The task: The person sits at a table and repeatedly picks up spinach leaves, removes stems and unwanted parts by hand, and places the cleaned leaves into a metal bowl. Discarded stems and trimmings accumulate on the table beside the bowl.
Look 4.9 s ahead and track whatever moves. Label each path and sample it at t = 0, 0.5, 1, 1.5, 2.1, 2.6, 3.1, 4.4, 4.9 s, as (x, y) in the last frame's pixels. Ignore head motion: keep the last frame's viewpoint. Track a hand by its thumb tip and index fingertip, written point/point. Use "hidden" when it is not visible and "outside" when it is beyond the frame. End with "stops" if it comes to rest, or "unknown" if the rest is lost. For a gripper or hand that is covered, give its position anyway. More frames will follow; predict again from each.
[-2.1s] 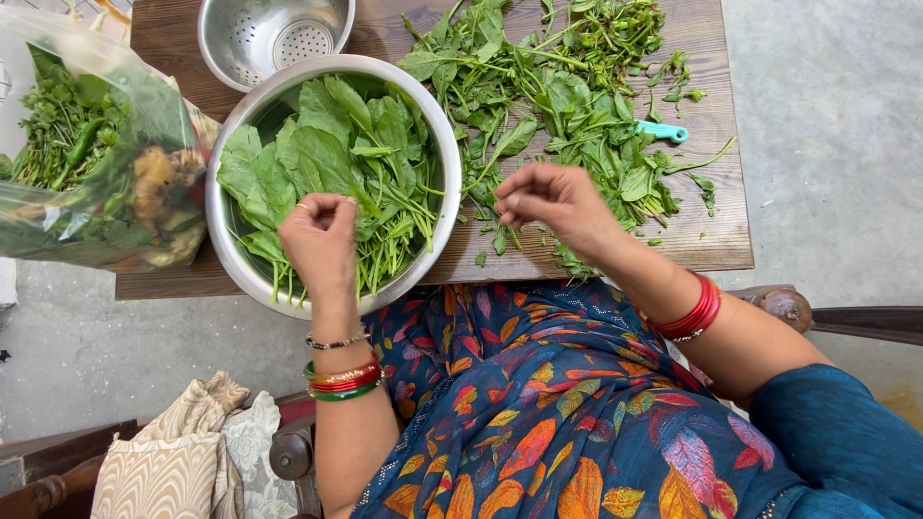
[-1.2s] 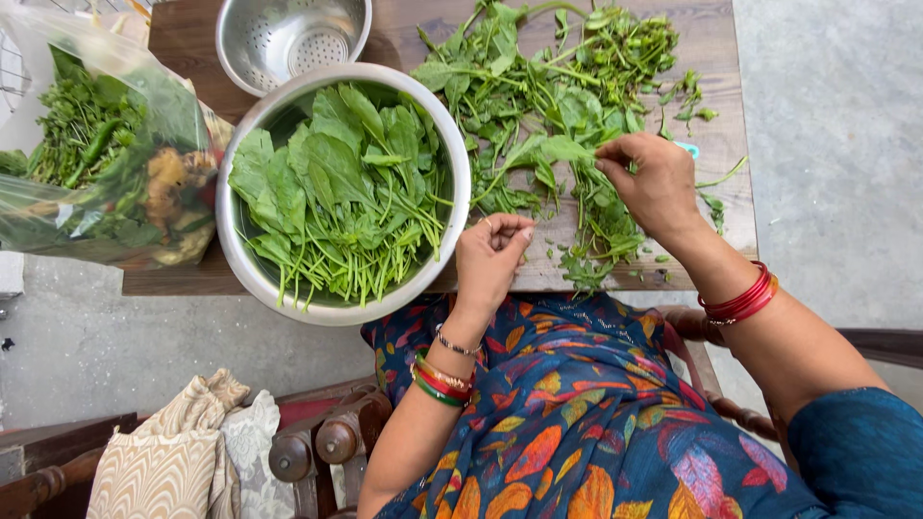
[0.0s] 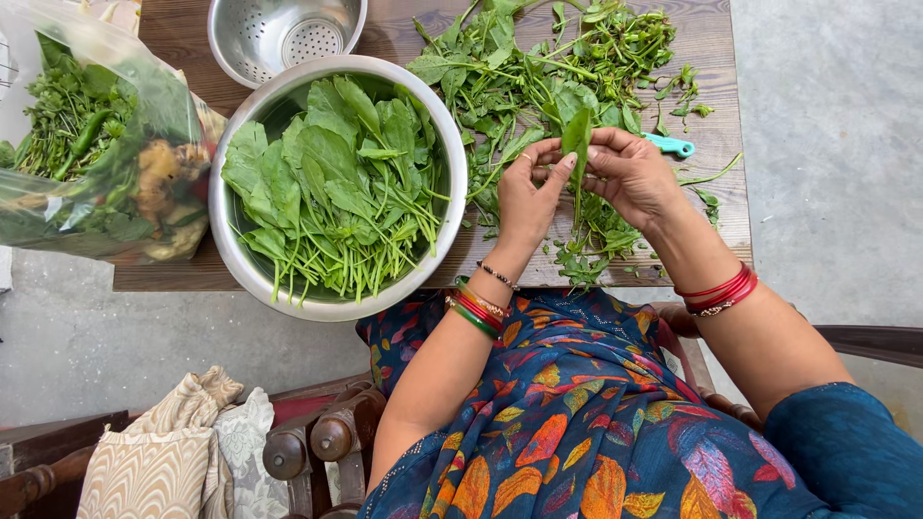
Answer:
oval spinach leaf: (577, 137) (571, 166) (558, 155) (578, 105) (411, 116) (361, 156) stops
broad spinach leaf: (574, 98) (574, 98) (574, 98) (574, 98) (574, 98) (575, 101) (567, 129) (573, 114) (572, 131)
left hand: (570, 157)/(563, 144) (561, 163)/(545, 165) (542, 162)/(525, 160) (528, 171)/(516, 165) (432, 136)/(429, 125) (504, 159)/(507, 144) (555, 143)/(561, 140) (534, 161)/(546, 160) (550, 180)/(544, 165)
right hand: (593, 147)/(587, 135) (578, 151)/(576, 145) (579, 157)/(575, 162) (600, 140)/(603, 125) (612, 129)/(607, 122) (584, 137)/(590, 133) (589, 147)/(587, 149) (593, 143)/(597, 134) (592, 147)/(596, 140)

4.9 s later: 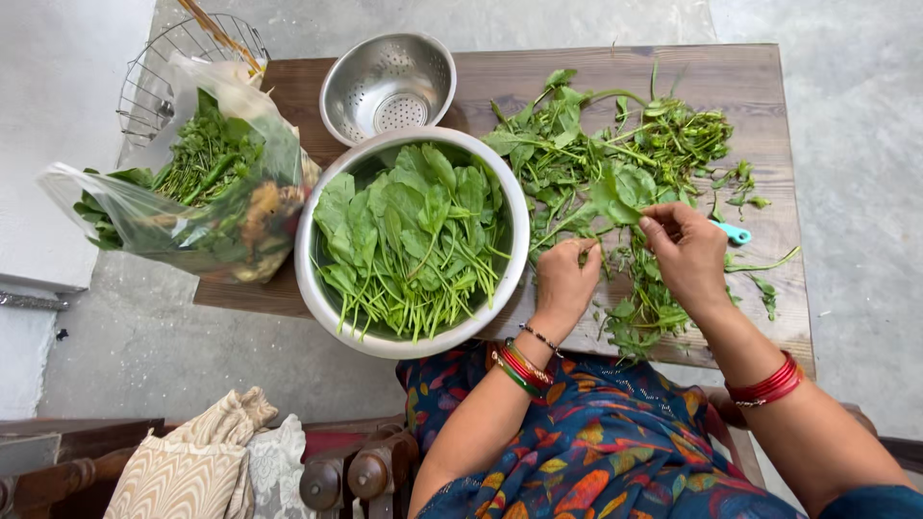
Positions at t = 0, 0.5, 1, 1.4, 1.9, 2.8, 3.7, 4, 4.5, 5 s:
broad spinach leaf: (620, 193) (545, 204) (354, 193) (339, 176) (339, 176) hidden hidden hidden hidden hidden
large dark spinach leaf: hidden (628, 173) (628, 173) (628, 173) (644, 159) (590, 185) (590, 190) (597, 170) (630, 162) (598, 192)
left hand: (594, 235)/(589, 221) (564, 213)/(571, 205) (385, 215)/(360, 204) (455, 247)/(427, 195) (573, 243)/(550, 195) (573, 201)/(576, 193) (589, 210)/(573, 184) (614, 210)/(608, 207) (577, 210)/(571, 206) (604, 199)/(602, 188)
right hand: (637, 209)/(641, 203) (590, 221)/(579, 225) (602, 225)/(591, 218) (649, 227)/(644, 220) (649, 162)/(658, 145) (614, 211)/(618, 186) (628, 215)/(624, 197) (625, 215)/(628, 192) (655, 206)/(662, 188) (623, 211)/(622, 172)

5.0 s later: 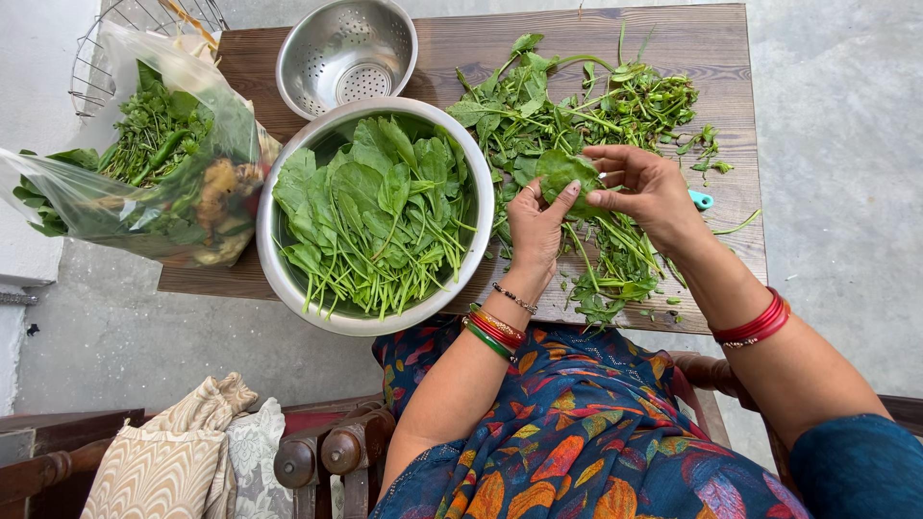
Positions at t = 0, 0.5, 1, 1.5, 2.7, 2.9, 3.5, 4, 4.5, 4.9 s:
large dark spinach leaf: (565, 179) (566, 199) (567, 191) (556, 181) (384, 169) stops
torn spinach leaf scrap: hidden hidden hidden hidden hidden hidden hidden (419, 110) (423, 122) (384, 99)
left hand: (574, 186)/(572, 175) (575, 194)/(570, 184) (561, 187)/(562, 178) (524, 167)/(521, 159) (598, 132)/(604, 86) (597, 132)/(582, 70) (396, 141)/(389, 116) (404, 124)/(398, 91) (424, 116)/(419, 101) (396, 81)/(393, 76)
right hand: (593, 198)/(590, 158) (599, 157)/(596, 155) (615, 141)/(618, 89) (636, 213)/(622, 213) (632, 141)/(629, 137) (633, 131)/(631, 126) (430, 135)/(426, 120) (434, 108)/(428, 106) (426, 133)/(428, 108) (420, 139)/(420, 130)

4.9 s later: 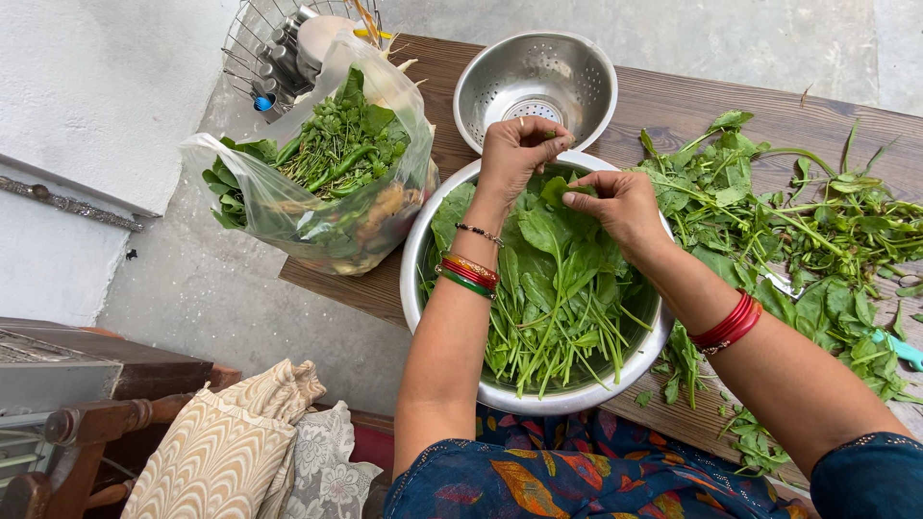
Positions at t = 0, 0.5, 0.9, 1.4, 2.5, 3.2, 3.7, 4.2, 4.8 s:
torn spinach leaf scrap: (549, 156) (702, 85) hidden hidden hidden hidden hidden hidden hidden
long-stemmed spinach leaf: hidden (796, 317) (796, 317) (796, 317) (799, 306) (547, 213) stops
spinach leaf with thick stalk: hidden (704, 272) (704, 272) (704, 272) (704, 272) (684, 261) (715, 303) (747, 170) (738, 183)
left hand: (569, 143)/(567, 137) (701, 108)/(708, 90) (763, 132)/(746, 131) (729, 291)/(728, 252) (686, 348)/(694, 346) (671, 353)/(680, 350) (724, 328)/(717, 276) (651, 342)/(644, 291) (677, 353)/(673, 304)
right hand: (566, 200)/(568, 190) (806, 162)/(806, 148) outside (760, 350)/(772, 344) (822, 329)/(827, 323) (699, 305)/(712, 299) (752, 364)/(755, 359) (825, 219)/(840, 207) (740, 322)/(738, 312)

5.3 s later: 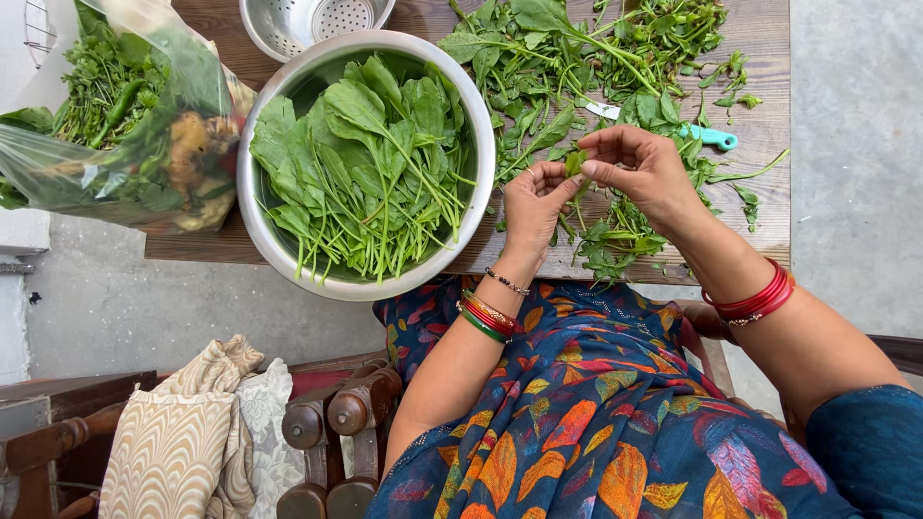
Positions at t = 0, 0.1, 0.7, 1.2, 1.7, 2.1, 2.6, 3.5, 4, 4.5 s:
small yellowish spinach leaf: (575, 163) (577, 164) (511, 152) hidden hidden hidden hidden hidden hidden hidden
small stemmed spinach leaf: hidden hidden hidden hidden (567, 161) (543, 171) hidden hidden hidden hidden
small stemmed spinach leaf: hidden hidden hidden hidden (583, 163) (602, 143) (439, 102) hidden hidden hidden
tiny spinach sprig: hidden hidden hidden hidden hidden hidden hidden (633, 225) (651, 194) (648, 177)
left hand: (579, 179)/(573, 174) (579, 181)/(573, 175) (516, 165)/(502, 145) (496, 206)/(494, 188) (565, 184)/(558, 178) (539, 182)/(538, 170) (351, 191)/(342, 182) (567, 230)/(569, 205) (591, 206)/(588, 202) (590, 195)/(592, 193)
right hand: (590, 172)/(587, 154) (584, 171)/(581, 157) (622, 100)/(623, 59) (568, 206)/(569, 189) (597, 183)/(597, 180) (610, 167)/(610, 158) (478, 160)/(467, 136) (662, 226)/(653, 200) (666, 206)/(668, 197) (659, 186)/(658, 180)

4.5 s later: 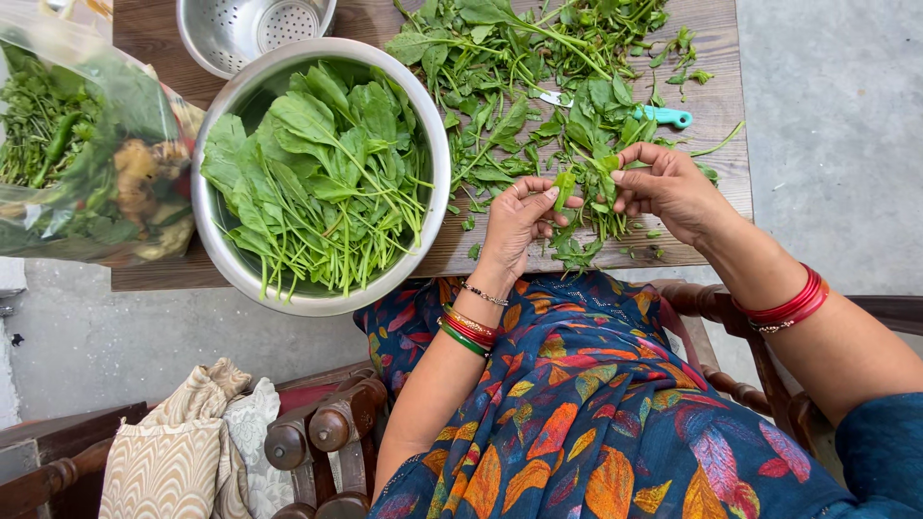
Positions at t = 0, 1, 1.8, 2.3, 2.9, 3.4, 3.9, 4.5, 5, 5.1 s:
left hand: (552, 190)/(554, 188) (290, 205)/(287, 195) (514, 213)/(471, 173) (585, 205)/(592, 165) (542, 183)/(536, 156) (575, 158)/(568, 144) (567, 158)/(552, 144) (374, 174)/(333, 148) (578, 185)/(564, 169) (562, 176)/(556, 169)
right hand: (618, 175)/(617, 168) (469, 118)/(458, 101) (560, 219)/(539, 203) (635, 183)/(648, 158) (638, 136)/(635, 121) (601, 168)/(597, 159) (604, 154)/(603, 153) (596, 203)/(589, 177) (594, 177)/(590, 175) (599, 170)/(596, 168)

